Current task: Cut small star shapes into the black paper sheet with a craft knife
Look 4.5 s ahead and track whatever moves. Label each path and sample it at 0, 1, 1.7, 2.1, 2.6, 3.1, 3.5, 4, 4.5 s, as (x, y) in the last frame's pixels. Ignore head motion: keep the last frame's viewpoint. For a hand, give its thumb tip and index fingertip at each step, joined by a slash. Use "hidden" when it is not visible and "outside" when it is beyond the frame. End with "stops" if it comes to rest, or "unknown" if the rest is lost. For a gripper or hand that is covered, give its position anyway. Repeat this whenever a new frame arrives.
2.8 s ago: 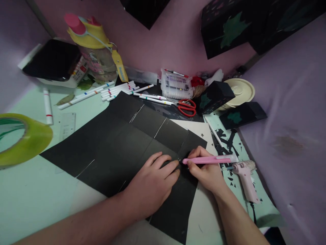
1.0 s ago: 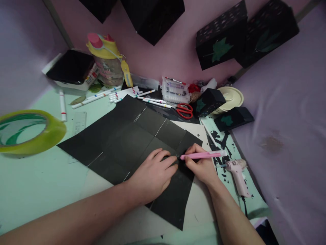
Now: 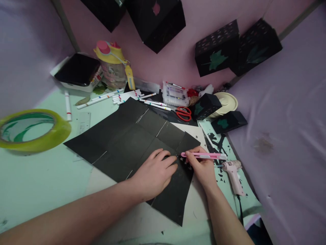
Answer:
pink craft knife: (203, 155) (202, 156) (202, 156) (203, 156) (202, 157) (204, 154) (200, 149) (200, 150) (201, 153)
right hand: (186, 151)/(188, 156) (186, 152)/(187, 159) (184, 152)/(184, 156) (187, 151)/(186, 155) (186, 152)/(185, 156) (188, 151)/(186, 152) (184, 149)/(182, 151) (184, 150)/(182, 152) (184, 154)/(182, 155)

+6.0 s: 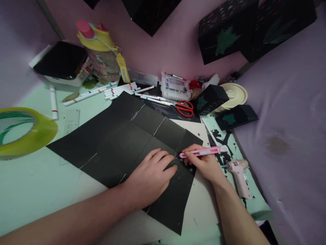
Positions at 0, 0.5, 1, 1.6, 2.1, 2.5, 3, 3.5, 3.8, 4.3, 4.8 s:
pink craft knife: (203, 152) (206, 161) (205, 159) (205, 159) (205, 161) (205, 167) (205, 163) (204, 169) (201, 177) (200, 183) (200, 185)
right hand: (185, 152)/(183, 155) (187, 156)/(184, 158) (186, 155)/(183, 158) (185, 155)/(182, 156) (186, 157)/(182, 158) (186, 161)/(182, 162) (187, 157)/(183, 159) (185, 159)/(183, 162) (184, 164)/(182, 164) (184, 166)/(182, 168) (185, 167)/(182, 170)

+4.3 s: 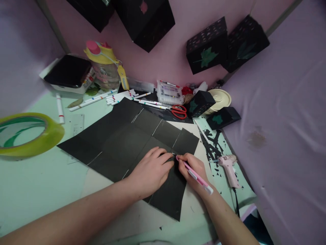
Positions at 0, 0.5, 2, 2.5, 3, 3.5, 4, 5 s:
pink craft knife: (194, 174) (194, 175) (194, 178) (200, 172) (199, 169) (196, 168) (196, 173) (195, 180)

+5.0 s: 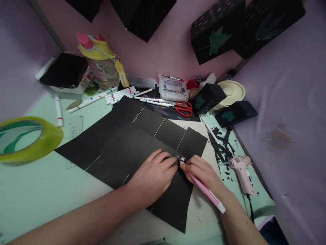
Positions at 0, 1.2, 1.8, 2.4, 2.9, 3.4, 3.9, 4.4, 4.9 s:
pink craft knife: (202, 187) (202, 182) (217, 172) (205, 158) stops
right hand: (185, 171)/(180, 171) (185, 169)/(178, 165) (193, 161)/(191, 158) (185, 159)/(185, 160) stops

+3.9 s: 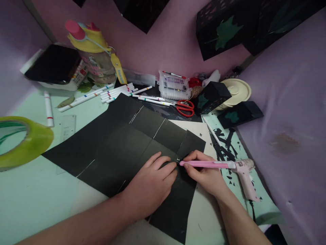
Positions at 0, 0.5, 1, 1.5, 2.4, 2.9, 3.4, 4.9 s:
pink craft knife: (207, 164) (208, 164) (208, 164) (207, 166) (207, 167) (208, 168) (207, 169) (205, 181)

